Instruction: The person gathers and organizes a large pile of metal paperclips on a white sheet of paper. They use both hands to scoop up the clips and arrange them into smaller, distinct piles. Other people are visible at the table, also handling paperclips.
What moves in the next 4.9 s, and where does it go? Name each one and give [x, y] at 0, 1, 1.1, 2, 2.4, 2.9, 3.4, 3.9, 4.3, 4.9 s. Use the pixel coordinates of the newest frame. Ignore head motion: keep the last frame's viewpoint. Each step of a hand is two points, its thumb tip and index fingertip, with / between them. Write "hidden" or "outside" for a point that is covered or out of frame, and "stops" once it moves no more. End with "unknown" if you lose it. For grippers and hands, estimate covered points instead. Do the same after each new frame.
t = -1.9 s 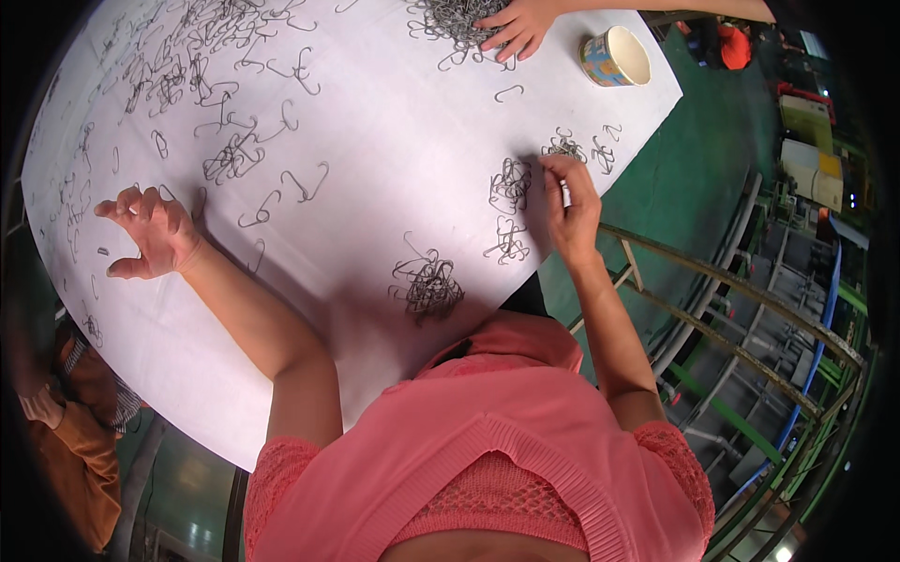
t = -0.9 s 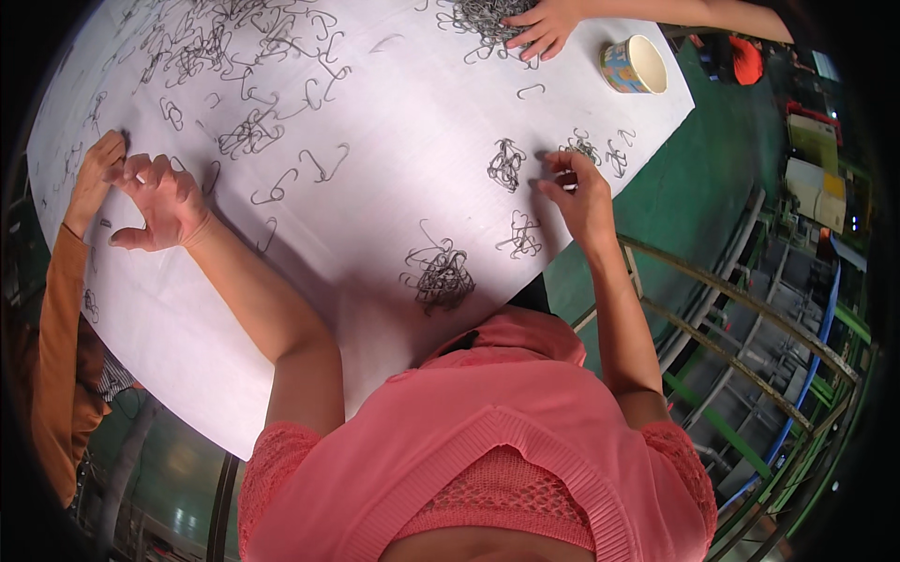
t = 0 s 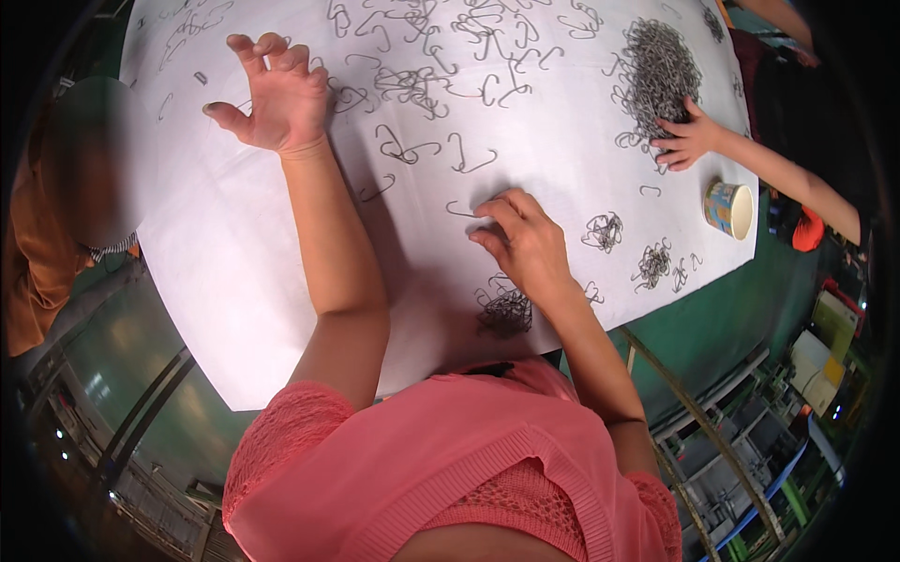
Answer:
loose heap of metal hooks: [429, 35] [429, 35] [429, 35] [429, 35] [429, 35] [429, 35] [408, 27] [422, 46] [427, 58] [413, 62]
small metal hook: hidden [434, 103] [432, 104] [664, 256] hidden hidden hidden hidden hidden hidden
left hand: [198, 125]/[227, 47] [178, 165]/[183, 91] [178, 168]/[182, 90] [202, 135]/[230, 55] [199, 144]/[218, 65] [197, 158]/[203, 85] [194, 162]/[201, 88] [198, 164]/[198, 89] [200, 164]/[205, 88] [201, 161]/[206, 87]
right hand: [485, 230]/[490, 215] [436, 109]/[447, 107] [436, 108]/[446, 107] [669, 268]/[670, 258] [658, 220]/[659, 208] [441, 73]/[456, 27] [378, 74]/[381, 46] [389, 66]/[398, 20] [479, 9]/outside [341, 6]/outside

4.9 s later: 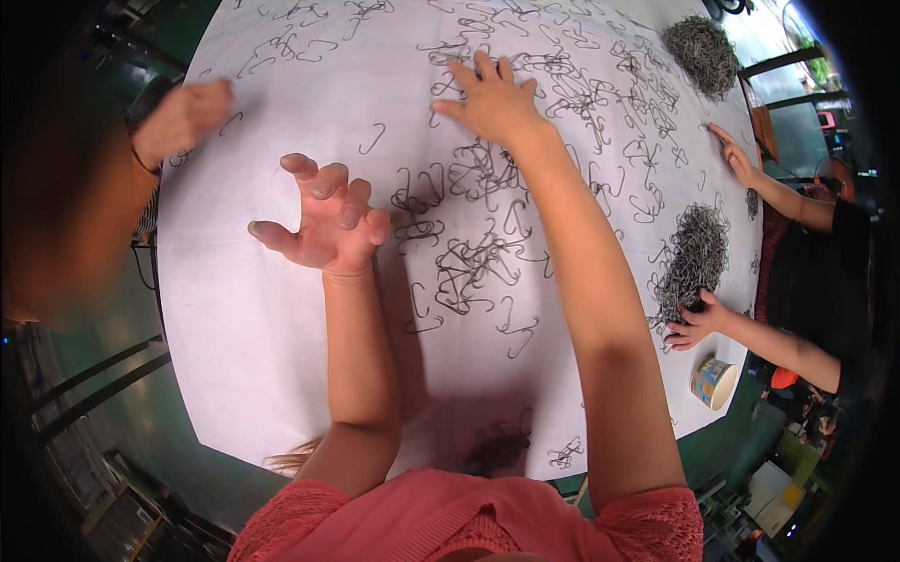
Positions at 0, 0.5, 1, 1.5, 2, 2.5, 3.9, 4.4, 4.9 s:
left hand: [250, 237]/[281, 157] [257, 236]/[288, 156] [248, 238]/[271, 155] [224, 244]/[234, 171] [226, 244]/[231, 169] [224, 240]/[230, 171] [291, 163]/[301, 134] stops
right hand: [437, 98]/[454, 65] [480, 48]/[479, 44] [508, 31]/[496, 36] [453, 48]/[445, 40] [439, 60]/[434, 61] [421, 97]/[429, 93] [558, 87]/[548, 99] [510, 119]/[500, 124] [568, 109]/[547, 107]

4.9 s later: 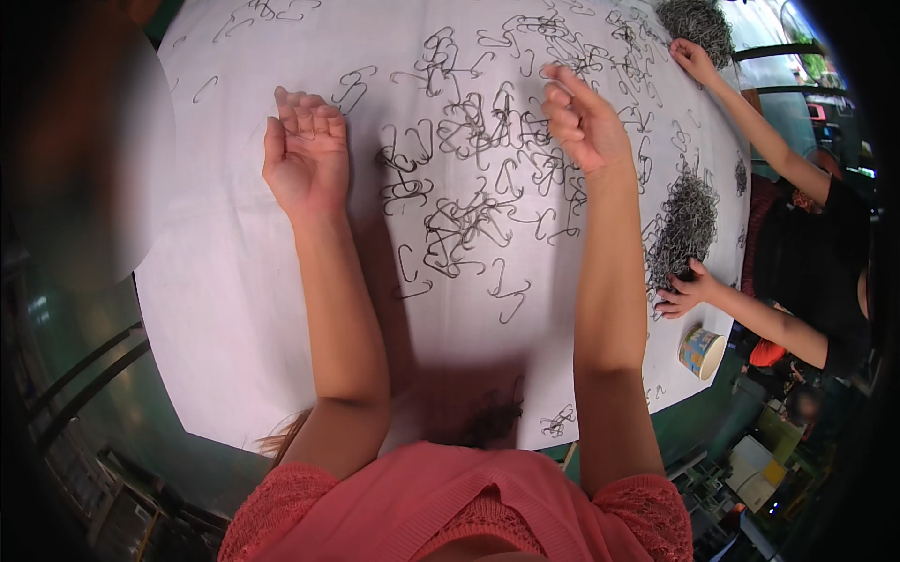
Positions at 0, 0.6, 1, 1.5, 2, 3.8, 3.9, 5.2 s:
small metal hook: hidden hidden hidden hidden hidden [625, 109] [631, 141] [641, 370]
left hand: [269, 122]/[278, 90] [266, 122]/[273, 94] [266, 121]/[272, 96] [265, 121]/[270, 96] [264, 123]/[269, 96] [273, 111]/[281, 87] [275, 106]/[284, 84] [525, 356]/[554, 355]
right hand: [564, 71]/[540, 68] [546, 121]/[531, 120] [582, 146]/[566, 146] [570, 141]/[566, 130] [588, 98]/[588, 84] [618, 126]/[624, 120] [625, 159]/[629, 152] [643, 374]/[639, 367]

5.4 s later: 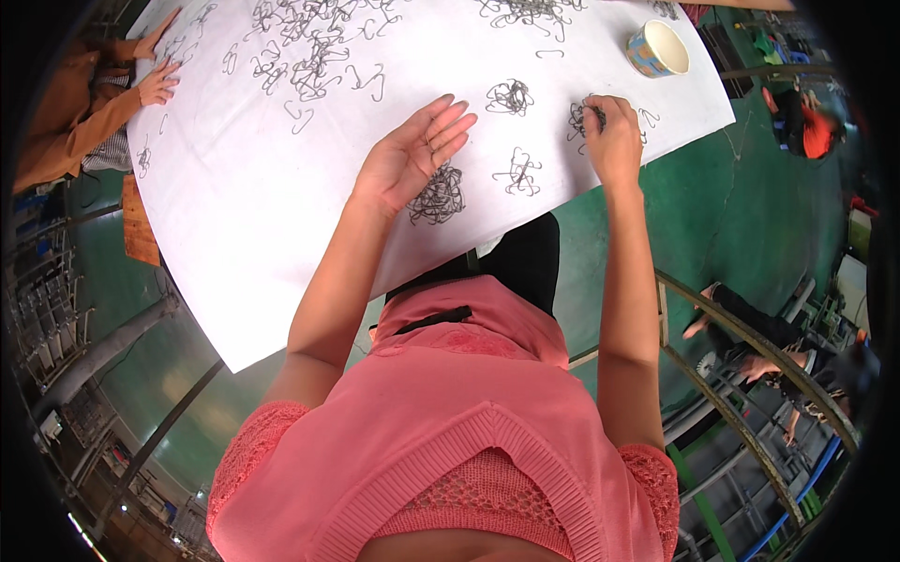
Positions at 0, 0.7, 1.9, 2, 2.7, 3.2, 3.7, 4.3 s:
small bunch of metal hooks: [427, 149] [467, 160] hidden hidden hidden hidden hidden hidden
small metal hook: hidden hidden hidden hidden [395, 4] [623, 124] hidden hidden
left hand: [422, 110]/[451, 102] [455, 129]/[464, 103] [366, 43]/[366, 29] [363, 42]/[363, 30] [308, 46]/[312, 28] [318, 38]/[323, 20] [317, 43]/[323, 26] [307, 55]/[314, 37]
right hand: [593, 108]/[595, 101] [472, 163]/[467, 165] [519, 67]/[516, 61] [485, 42]/[479, 36] outside/[408, 1] [624, 121]/[629, 129] [532, 43]/[532, 38] outside

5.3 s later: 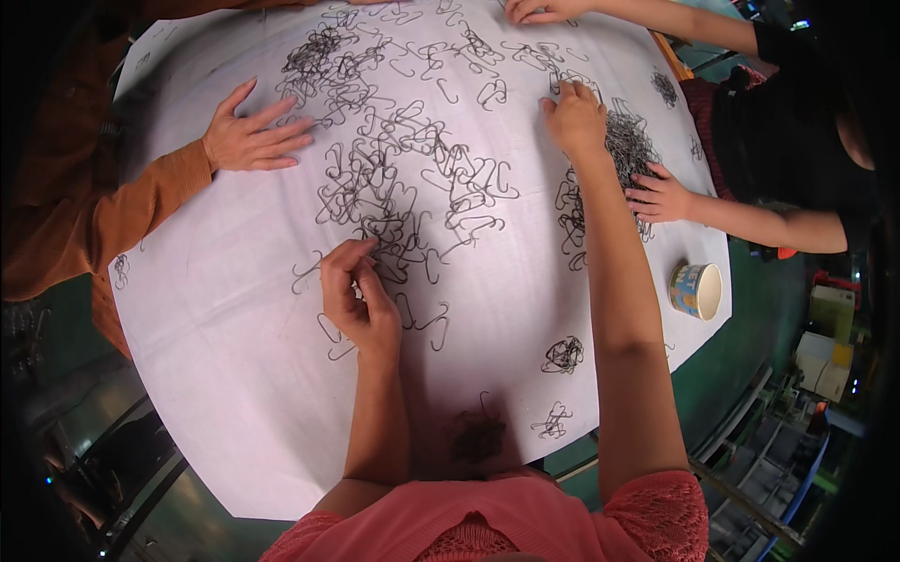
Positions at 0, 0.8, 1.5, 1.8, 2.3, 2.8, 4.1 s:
loose heap of metal hooks: [401, 190] [401, 190] [404, 230] [400, 234] [400, 232] [388, 252] [421, 185]
left hand: [357, 263]/[369, 245] [358, 264]/[372, 245] [357, 266]/[371, 244] [358, 267]/[372, 242] [356, 264]/[369, 239] [257, 300]/[258, 284] [219, 326]/[210, 311]
right hand: [543, 94]/[550, 86] [452, 223]/[458, 214] [499, 213]/[481, 210] [503, 239]/[466, 230] [469, 236]/[432, 221] [448, 317]/[432, 306] [417, 235]/[405, 205]

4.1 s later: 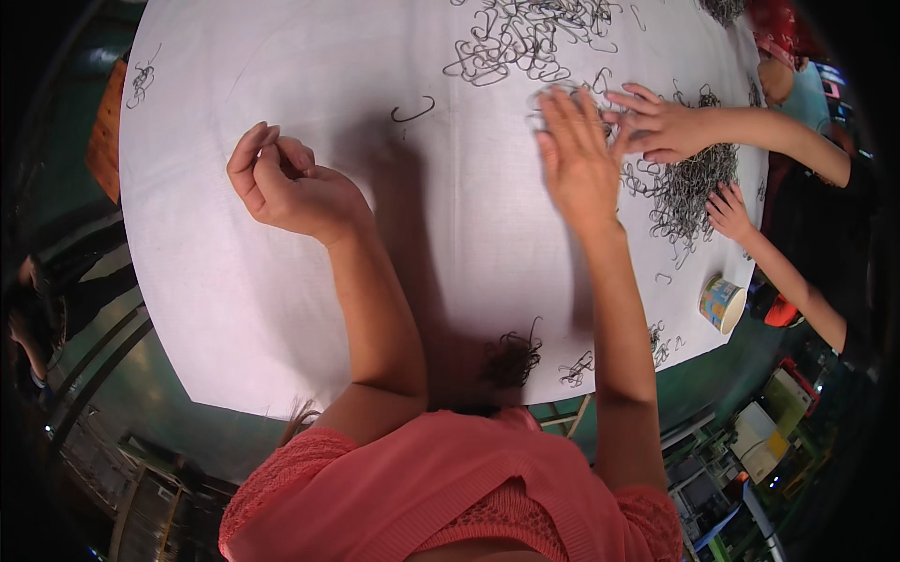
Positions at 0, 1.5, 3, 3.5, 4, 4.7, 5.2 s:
loose heap of metal hooks: [562, 91] [605, 86] stops
small metal hook: hidden [691, 15] [668, 325] hidden hidden hidden hidden
left hand: [269, 151]/[266, 128] [312, 137]/[314, 114] [341, 105]/[347, 85] [325, 116]/[334, 90] [326, 121]/[333, 102] [333, 115]/[339, 96] [331, 122]/[338, 98]
right hand: [533, 136]/[536, 101] [690, 12]/[691, 7] [671, 323]/[672, 318] [630, 192]/[635, 177] [630, 81]/[632, 70] [665, 33]/[667, 15] [672, 44]/[677, 38]

